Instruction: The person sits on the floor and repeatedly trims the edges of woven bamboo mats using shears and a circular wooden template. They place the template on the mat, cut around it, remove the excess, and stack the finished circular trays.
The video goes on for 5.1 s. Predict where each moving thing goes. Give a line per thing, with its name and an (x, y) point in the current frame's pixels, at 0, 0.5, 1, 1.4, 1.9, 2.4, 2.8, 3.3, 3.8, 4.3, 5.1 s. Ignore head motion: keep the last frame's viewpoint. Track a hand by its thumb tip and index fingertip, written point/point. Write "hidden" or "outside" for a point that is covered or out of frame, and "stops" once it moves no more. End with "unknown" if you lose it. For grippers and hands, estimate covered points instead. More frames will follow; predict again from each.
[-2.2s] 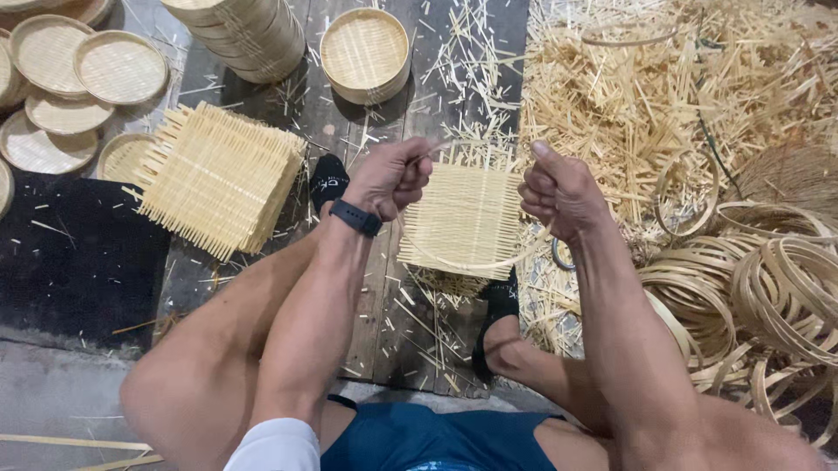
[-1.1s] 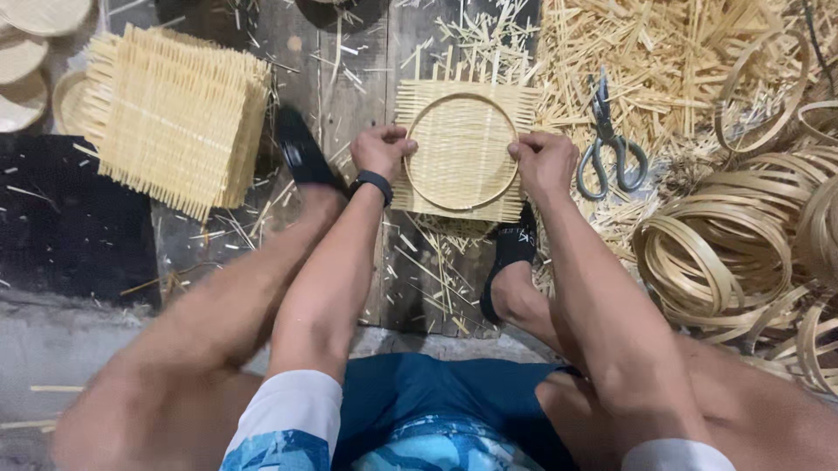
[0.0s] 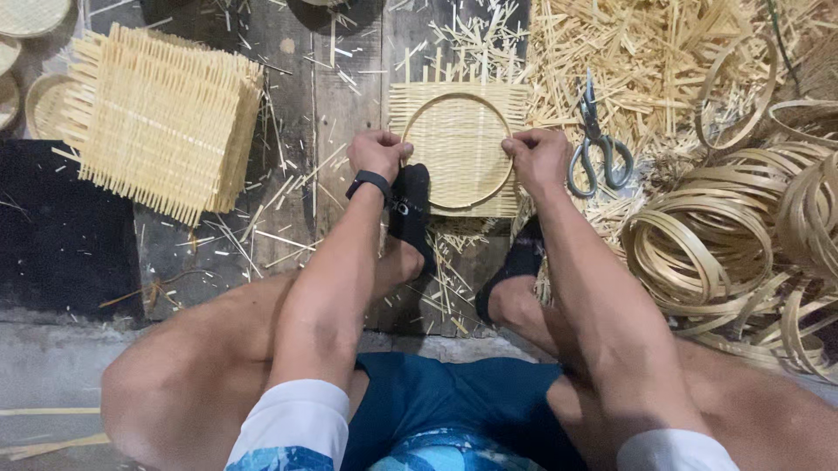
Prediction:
woven bamboo mat: (458, 148) (458, 148) (473, 140) (461, 157) (457, 156) (440, 169) (440, 162) (455, 135) (461, 155) (464, 159) (472, 157)
bamboo hoop: (457, 150) (456, 158) (468, 155) (463, 162) (455, 159) (435, 168) (436, 166) (452, 141) (459, 160) (460, 164) (466, 163)
round wooden template: hidden hidden hidden hidden hidden (434, 166) (437, 165) (455, 141) (460, 159) (462, 164) (469, 163)
metal shears: (596, 139) (596, 139) (596, 139) (596, 139) (596, 139) (589, 143) (569, 202) (601, 128) (523, 153) (535, 157) (541, 155)
left hand: (408, 148)/(399, 143) (411, 156)/(403, 152) (468, 107)/(468, 97) (459, 104)/(461, 108) (468, 131)/(464, 100) (401, 216)/(415, 203) (467, 171)/(422, 138) (479, 169)/(451, 115) (486, 178)/(454, 128) (474, 195)/(473, 136) (466, 199)/(469, 125)
right hand: (507, 142)/(515, 137) (505, 148)/(512, 142) (430, 204)/(430, 157) (471, 111)/(474, 111) (571, 88)/(581, 118) (576, 170)/(607, 148) (575, 221)/(570, 210) (584, 147)/(600, 166) (541, 172)/(563, 162) (545, 168)/(566, 156) (548, 164)/(571, 155)

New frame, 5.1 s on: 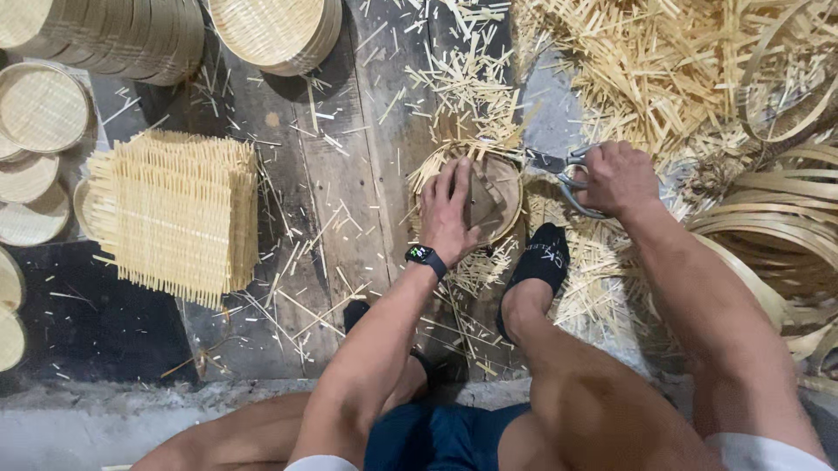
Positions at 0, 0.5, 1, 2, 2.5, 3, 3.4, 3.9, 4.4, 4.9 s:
metal shears: (557, 167) (537, 163) (541, 162) (547, 166) (531, 162) (623, 127) (618, 144) (599, 179) (556, 172) (601, 140)
left hand: (476, 231)/(464, 159) (493, 219)/(453, 163) (470, 227)/(478, 166) (480, 239)/(493, 184) (490, 233)/(483, 169) (466, 199)/(440, 156) (459, 173)/(422, 139) (476, 225)/(464, 167) (470, 228)/(468, 171) (445, 170)/(431, 146)
right hand: (565, 177)/(592, 161) (558, 188)/(595, 168) (557, 178)/(587, 171) (559, 178)/(589, 166) (567, 184)/(583, 166) (600, 158)/(654, 138) (543, 182)/(562, 165) (584, 219)/(600, 200) (560, 197)/(597, 188) (599, 177)/(639, 168)

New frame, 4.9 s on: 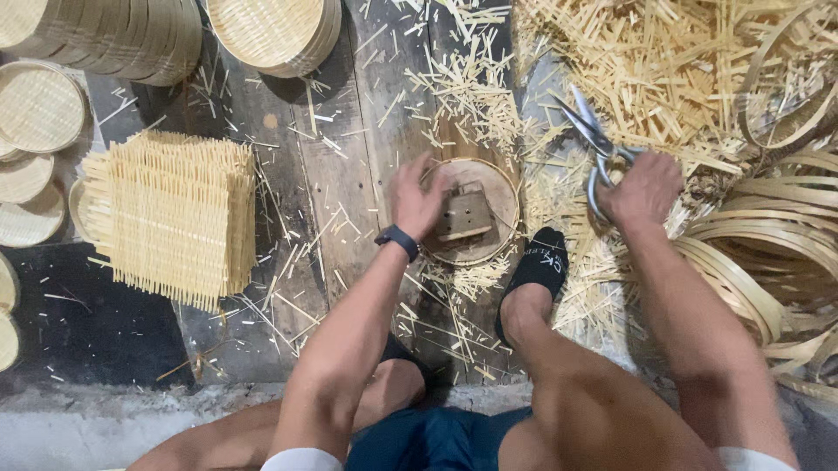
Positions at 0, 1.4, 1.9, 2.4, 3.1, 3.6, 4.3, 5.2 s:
woven bamboo mat: (467, 211) (474, 202) (456, 184) (476, 182) (416, 170) (413, 156) (355, 34) outside
bamboo hoop: (467, 211) (474, 201) (456, 184) (476, 182) (416, 170) (413, 156) (355, 34) outside
round wooden template: (466, 211) (473, 198) (459, 184) (492, 199) (514, 231) (527, 233) (532, 231) (535, 236)
left hand: (443, 173)/(430, 149) (439, 224)/(448, 224) (425, 202)/(425, 188) (470, 184)/(461, 158) (464, 212)/(459, 183) (440, 211)/(440, 194) (349, 124)/(355, 121) (290, 57)/(296, 42)
right hand: (598, 181)/(638, 172) (513, 223)/(514, 227) (551, 185)/(542, 200) (476, 211)/(486, 189) (551, 237)/(529, 221) (567, 241)/(541, 224) (573, 236)/(548, 225) (577, 240)/(552, 226)

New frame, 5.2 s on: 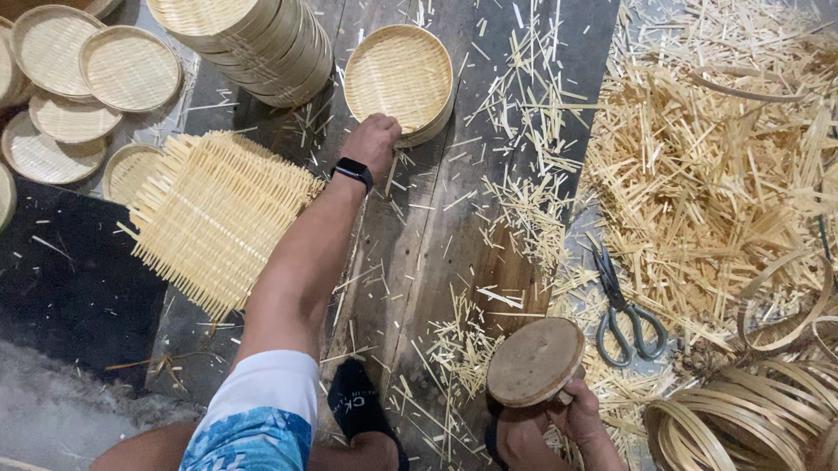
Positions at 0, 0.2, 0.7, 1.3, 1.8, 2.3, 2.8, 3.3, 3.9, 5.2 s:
round wooden template: (536, 362) (530, 345) (487, 270) (480, 274) hidden hidden hidden hidden hidden hidden
woven bamboo mat: (220, 220) (220, 220) (220, 220) (283, 185) (479, 276) (463, 284) (488, 286) stops
bamboo hoop: (787, 301) (787, 301) (787, 301) (787, 301) (787, 301) (787, 301) (683, 362) outside (479, 276) (484, 283)
left hand: (387, 140)/(397, 131) (436, 204)/(434, 196) (341, 231)/(325, 213) (347, 267)/(338, 239) (429, 276)/(410, 261) (420, 288)/(400, 266) (530, 332)/(538, 308) (470, 299)/(472, 375) (347, 236)/(377, 260) (435, 271)/(429, 259)
right hand: (570, 379)/(547, 355) (570, 351)/(547, 333) (532, 305)/(518, 317) (551, 309)/(534, 309) (525, 303)/(533, 300) (645, 309)/(667, 307) (676, 353)/(670, 340) (522, 413)/(508, 404) (631, 296)/(575, 302) (536, 282)/(544, 269)

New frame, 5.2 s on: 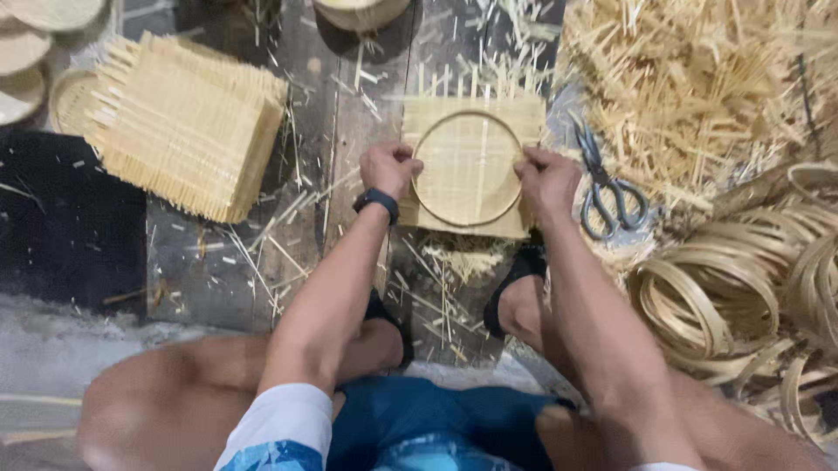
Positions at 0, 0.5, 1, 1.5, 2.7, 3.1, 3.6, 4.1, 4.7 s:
round wooden template: hidden hidden hidden hidden hidden hidden hidden (454, 204) (470, 195)
metal shears: (601, 181) (601, 181) (601, 181) (601, 181) (601, 181) (601, 181) (601, 181) (598, 178) (587, 225)
woven bamboo mat: (469, 164) (469, 164) (469, 164) (469, 164) (489, 157) (468, 178) (466, 182) (461, 210) (476, 190)
bamboo hoop: (467, 169) (461, 165) (461, 167) (463, 164) (477, 176) (471, 182) (464, 181) (455, 206) (469, 195)
left hand: (417, 164)/(410, 154) (414, 167)/(400, 153) (417, 163)/(409, 162) (415, 167)/(404, 157) (472, 126)/(475, 120) (474, 123)/(476, 129) (480, 156)/(467, 114) (436, 252)/(450, 242) (490, 222)/(495, 182)
right hand: (520, 163)/(528, 148) (516, 160)/(522, 157) (513, 157)/(518, 160) (517, 158)/(523, 150) (445, 209)/(443, 171) (492, 114)/(497, 136) (605, 120)/(610, 127) (593, 209)/(624, 196) (564, 245)/(579, 252)

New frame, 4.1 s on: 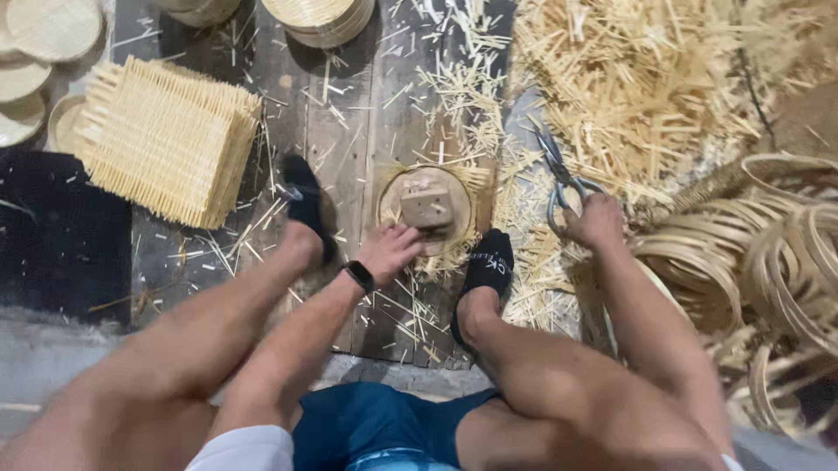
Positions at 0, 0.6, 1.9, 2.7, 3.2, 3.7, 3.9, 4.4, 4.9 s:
round wooden template: (426, 209) (437, 197) (442, 205) (441, 202) (437, 203) (437, 205) (440, 211) (435, 211) (432, 211)
metal shears: (564, 181) (554, 224) (497, 191) (503, 191) (508, 194) (526, 212) (499, 198) (506, 192) (524, 193)
woven bamboo mat: (427, 212) (436, 197) (442, 206) (440, 202) (435, 203) (437, 205) (440, 212) (434, 211) (432, 212)
bamboo hoop: (426, 211) (436, 197) (442, 205) (440, 202) (435, 203) (437, 205) (440, 211) (434, 211) (432, 211)
left hand: (409, 256)/(421, 245) (456, 223)/(457, 184) (455, 237)/(446, 176) (447, 229)/(435, 172) (431, 232)/(440, 173) (427, 229)/(446, 177) (440, 235)/(463, 190) (445, 238)/(430, 176) (430, 240)/(453, 185)
right hand: (563, 211)/(593, 198) (535, 247)/(552, 254) (516, 210)/(543, 198) (519, 210)/(545, 196) (520, 206)/(540, 196) (525, 231)/(559, 219) (517, 214)/(537, 205) (532, 206)/(539, 196) (541, 203)/(556, 201)

